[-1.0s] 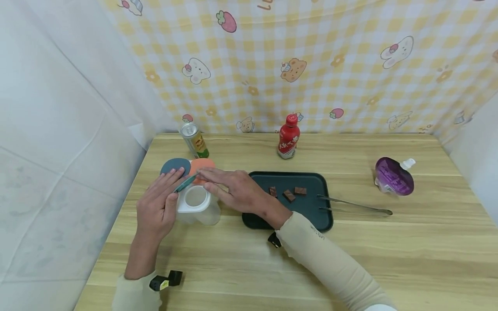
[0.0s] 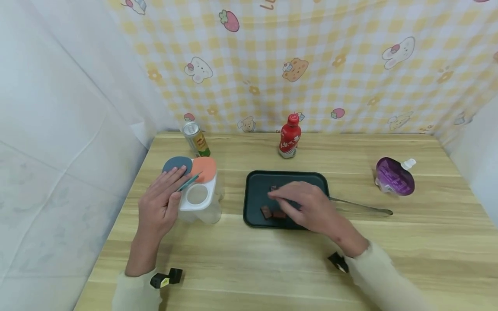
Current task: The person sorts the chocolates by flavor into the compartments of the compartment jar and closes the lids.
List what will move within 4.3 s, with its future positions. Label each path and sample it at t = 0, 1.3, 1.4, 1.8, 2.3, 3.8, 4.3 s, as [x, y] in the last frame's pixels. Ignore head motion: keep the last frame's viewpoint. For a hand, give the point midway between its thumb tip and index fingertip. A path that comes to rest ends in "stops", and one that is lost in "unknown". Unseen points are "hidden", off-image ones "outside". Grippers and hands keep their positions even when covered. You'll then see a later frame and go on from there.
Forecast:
metal tongs: [356, 205] [355, 205] [355, 205] [355, 206] [354, 205] [338, 198] [336, 197]
right hand: [271, 199] [358, 213] [357, 212] [357, 211] [358, 211] [339, 200] [339, 200]

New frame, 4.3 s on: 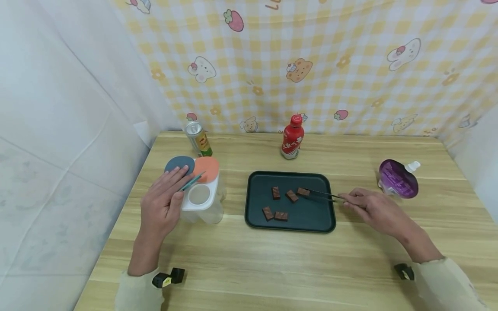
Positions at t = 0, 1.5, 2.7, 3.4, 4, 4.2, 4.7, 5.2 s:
metal tongs: [339, 199] [259, 186] [242, 192] [264, 195] [311, 212] [320, 215] [323, 220] [319, 218]
brown chocolate piece: [303, 192] [220, 186] hidden hidden hidden hidden hidden hidden
right hand: [342, 202] [270, 190] [248, 196] [268, 200] [314, 215] [323, 218] [324, 222] [320, 221]

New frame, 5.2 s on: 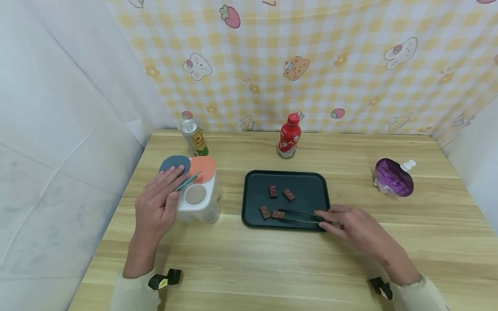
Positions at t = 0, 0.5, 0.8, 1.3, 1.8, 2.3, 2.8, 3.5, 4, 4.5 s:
metal tongs: [316, 218] [315, 218] [315, 218] [314, 204] [274, 193] [244, 198] [239, 198] [238, 201] [256, 203] [292, 215]
brown chocolate piece: [279, 214] [278, 214] [279, 213] [276, 198] [235, 187] [204, 192] [200, 191] hidden hidden hidden
right hand: [317, 221] [318, 220] [318, 220] [318, 208] [280, 199] [250, 202] [245, 202] [244, 203] [260, 207] [289, 217]

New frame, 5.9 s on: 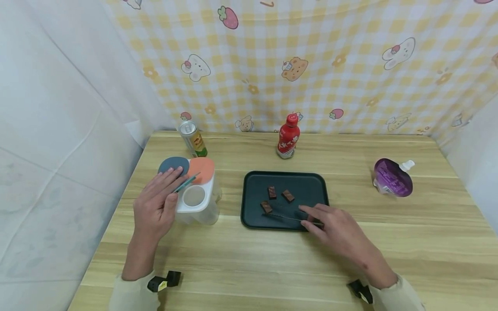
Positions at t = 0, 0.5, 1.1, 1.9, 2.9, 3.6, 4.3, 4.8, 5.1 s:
metal tongs: [300, 217] [304, 214] [305, 215] [299, 213] [241, 199] [238, 202] [240, 200] [274, 198] [298, 197]
brown chocolate piece: [266, 207] [270, 204] [270, 205] [264, 201] [201, 190] [199, 198] hidden hidden hidden
right hand: [299, 217] [304, 216] [305, 216] [303, 215] [249, 206] [241, 205] [245, 203] [274, 201] [294, 200]

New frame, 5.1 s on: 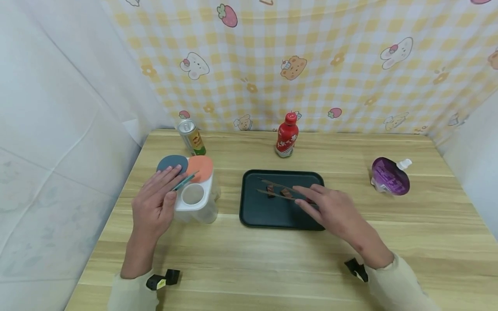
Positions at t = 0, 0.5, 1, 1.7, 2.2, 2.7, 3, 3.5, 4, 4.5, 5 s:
metal tongs: [296, 195] [304, 197] [305, 199] [305, 199] [305, 199] [301, 197] [293, 192] [268, 190] [239, 200] stops
brown chocolate piece: [270, 190] [270, 190] [270, 190] [271, 186] [271, 187] [266, 183] [256, 178] [226, 177] [197, 190] [196, 192] hidden
right hand: [293, 198] [299, 199] [302, 201] [303, 202] [304, 203] [302, 200] [297, 198] [273, 197] [247, 205] stops

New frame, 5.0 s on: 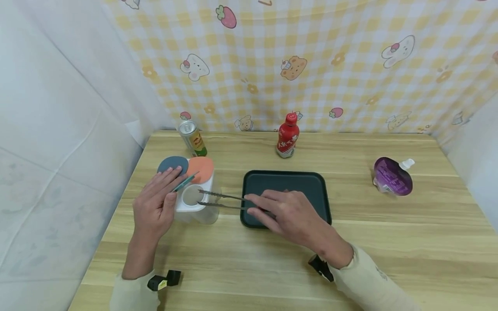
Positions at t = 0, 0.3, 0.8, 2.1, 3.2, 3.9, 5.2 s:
metal tongs: [239, 202] [240, 202] [267, 199] [320, 208] [322, 209] [323, 209] [259, 198]
brown chocolate piece: [286, 197] [286, 197] [286, 197] [286, 197] [287, 193] [289, 192] [218, 186]
right hand: [244, 207] [246, 207] [270, 202] [319, 210] [322, 212] [324, 212] [264, 204]

